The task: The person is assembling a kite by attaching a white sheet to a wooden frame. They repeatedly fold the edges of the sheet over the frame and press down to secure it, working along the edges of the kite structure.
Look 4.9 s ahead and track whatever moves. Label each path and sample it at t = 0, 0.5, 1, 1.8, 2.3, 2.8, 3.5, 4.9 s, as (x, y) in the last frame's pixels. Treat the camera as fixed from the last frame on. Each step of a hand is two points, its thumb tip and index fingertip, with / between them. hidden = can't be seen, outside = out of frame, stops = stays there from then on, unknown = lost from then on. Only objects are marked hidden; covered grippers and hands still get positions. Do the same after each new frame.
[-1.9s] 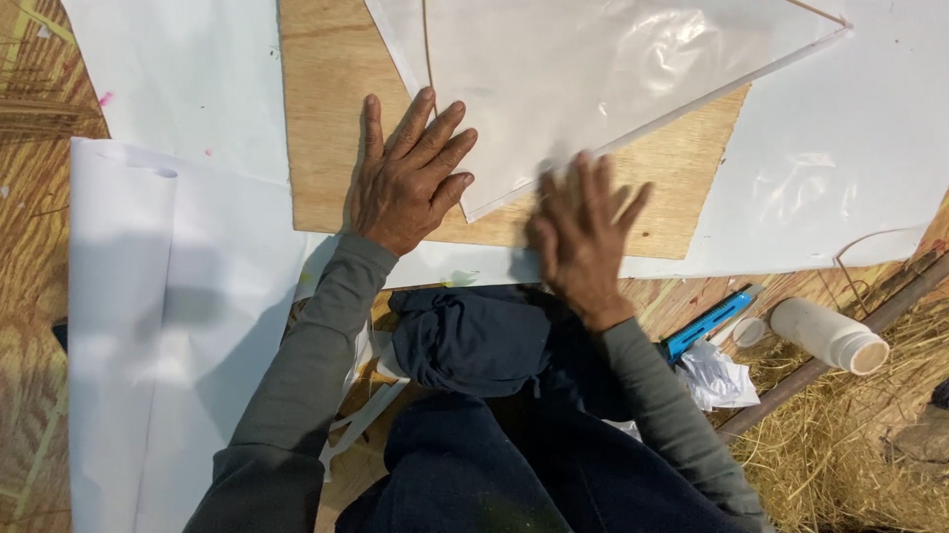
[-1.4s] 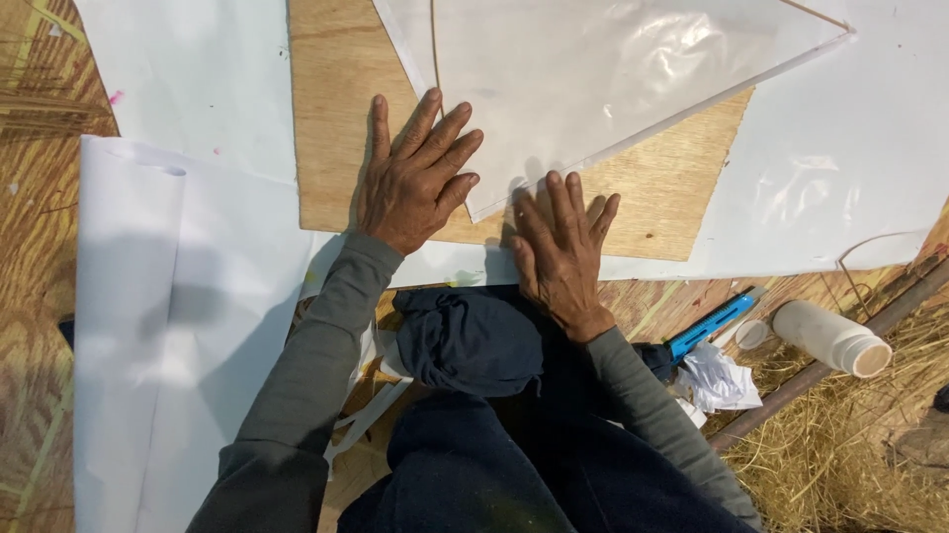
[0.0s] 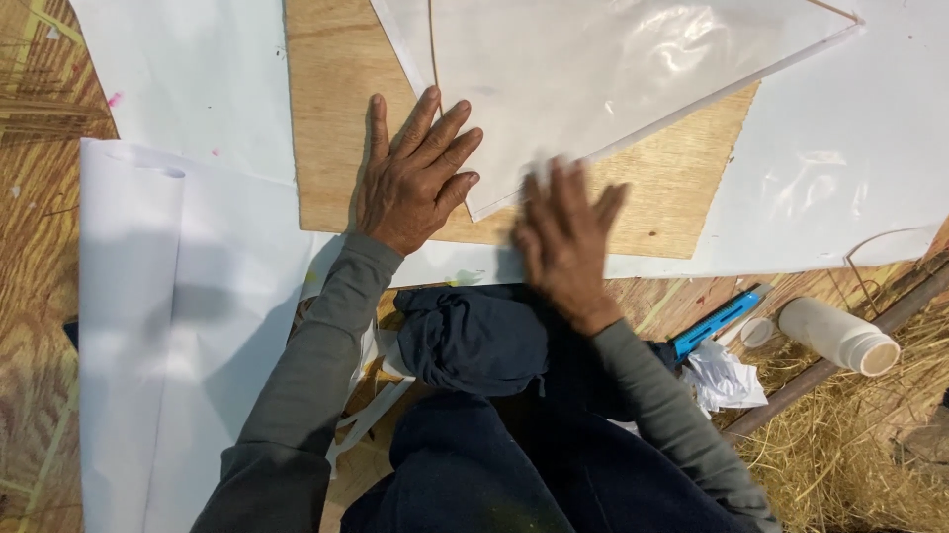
white kite with wooden frame: (564, 56) (564, 56) (564, 56) (564, 56) (564, 56) (564, 56) (564, 56) (492, 63)
left hand: (475, 171)/(480, 129) (473, 172)/(479, 129) (474, 174)/(478, 131) (473, 173)/(477, 130) (473, 172)/(477, 129) (473, 173)/(478, 130) (473, 172)/(478, 131) (368, 186)/(382, 147)
right hand: (517, 225)/(532, 173) (497, 237)/(506, 189) (649, 152)/(659, 107) (608, 176)/(617, 127) (533, 213)/(551, 161) (556, 206)/(568, 154) (502, 228)/(515, 178) (510, 220)/(501, 174)

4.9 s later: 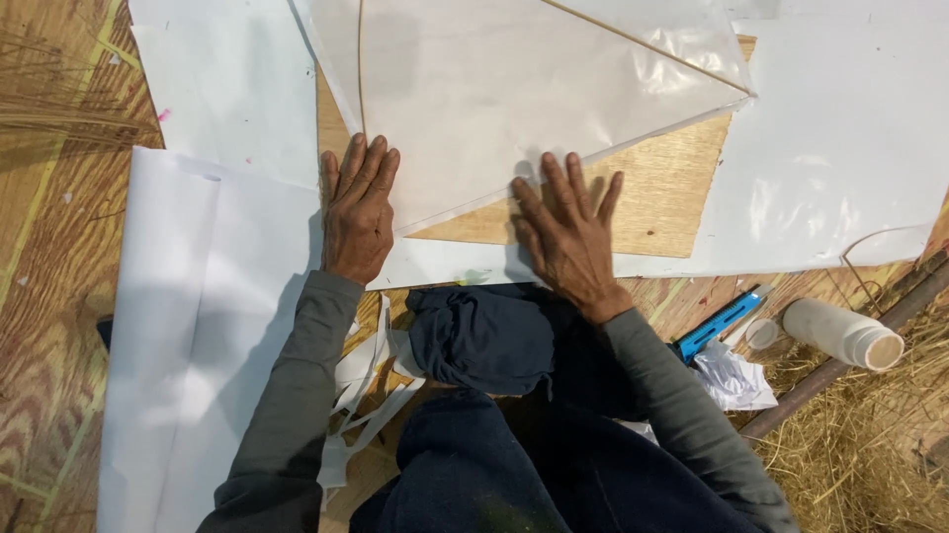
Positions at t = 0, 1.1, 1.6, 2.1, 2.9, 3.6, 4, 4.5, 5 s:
left hand: (385, 190)/(398, 154) (416, 362)/(425, 375) unknown
right hand: (515, 218)/(507, 176) (863, 344)/(891, 318) (823, 330)/(867, 333) (821, 327)/(858, 336) (824, 327)/(865, 341) (552, 218)/(575, 171) (496, 232)/(501, 186) (571, 197)/(582, 157) (680, 171)/(702, 132)

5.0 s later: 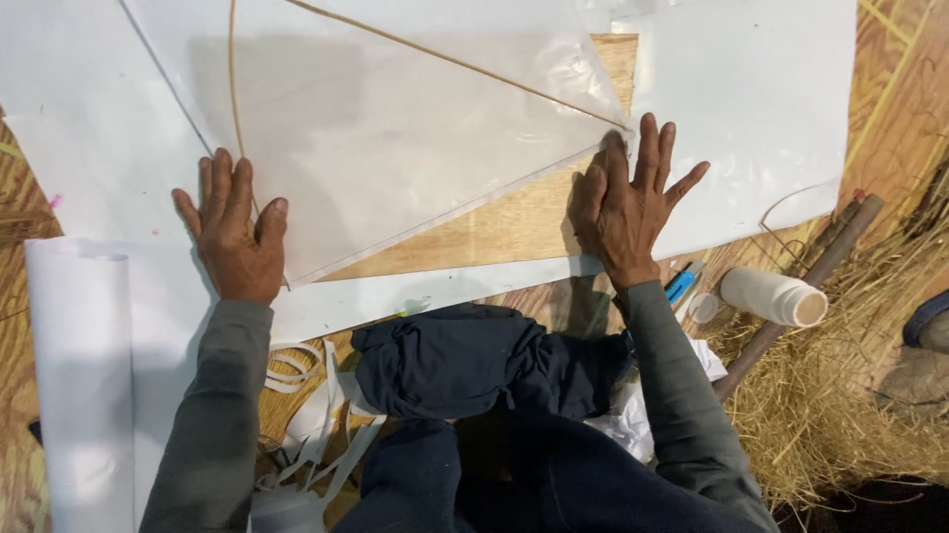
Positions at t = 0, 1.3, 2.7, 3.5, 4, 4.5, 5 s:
left hand: (281, 200)/(245, 163) (283, 204)/(249, 167) (586, 159)/(599, 120) (568, 149)/(593, 120) stops
right hand: (589, 170)/(603, 130) (628, 162)/(628, 139) (633, 136)/(651, 89) (638, 120)/(665, 79) (634, 131)/(674, 96) (632, 130)/(674, 101) (628, 131)/(659, 81)

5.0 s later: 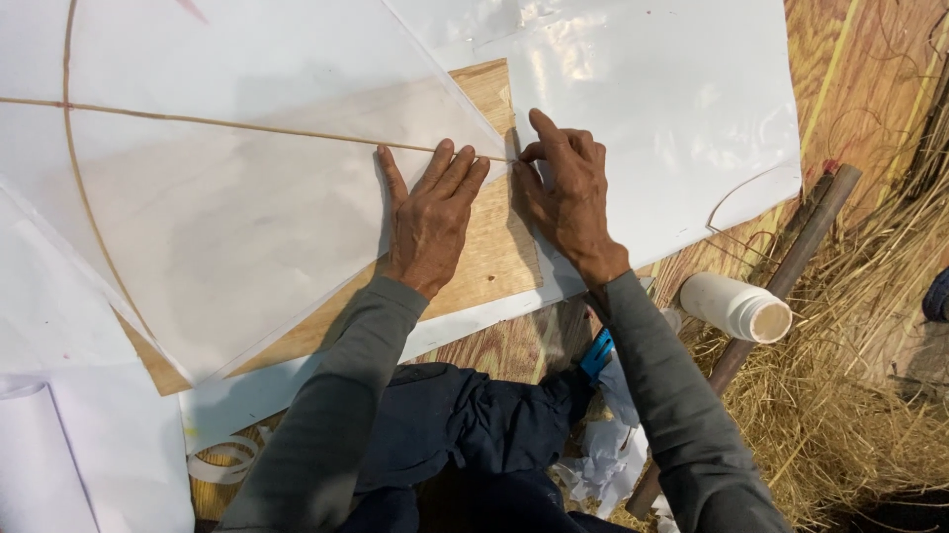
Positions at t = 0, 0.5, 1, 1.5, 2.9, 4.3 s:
left hand: (466, 197)/(483, 161) (458, 198)/(482, 159) (451, 199)/(481, 159) (471, 199)/(483, 158) (370, 265)/(359, 226) (360, 267)/(359, 227)
right hand: (524, 165)/(534, 113) (518, 162)/(541, 93) (541, 135)/(579, 65) (524, 141)/(561, 81) (495, 222)/(505, 161) (528, 98)/(567, 40)

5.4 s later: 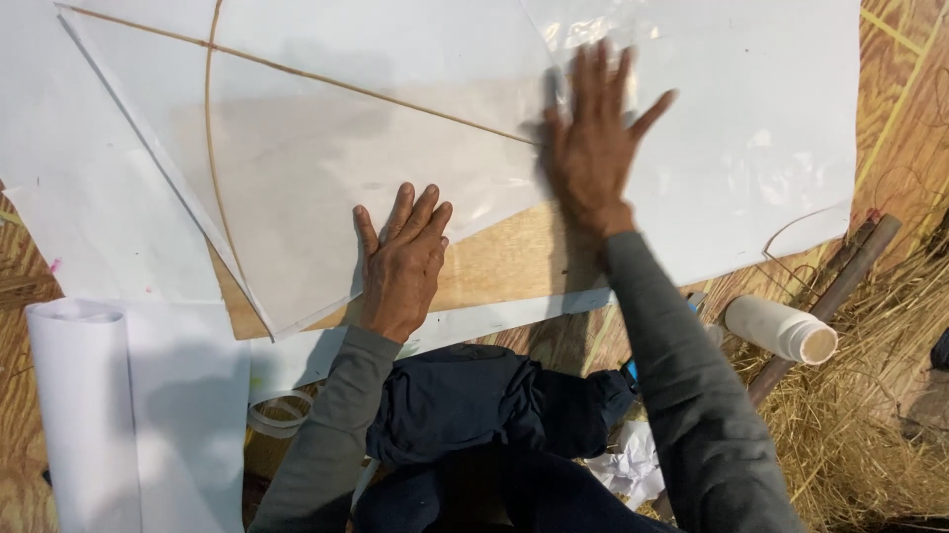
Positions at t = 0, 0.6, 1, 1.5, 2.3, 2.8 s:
white kite with wooden frame: (311, 104) (343, 120) (348, 118) (367, 99) (430, 106) (430, 113)
left hand: (445, 248)/(449, 210) (267, 339)/(235, 316) (298, 341)/(271, 317) (366, 276)/(327, 242) (376, 261)/(359, 213) (432, 306)/(404, 262)
right hand: (540, 110)/(570, 53) (531, 417)/(475, 308) (509, 445)/(380, 382) (503, 240)/(490, 203) (521, 272)/(521, 246) (477, 320)/(449, 295)

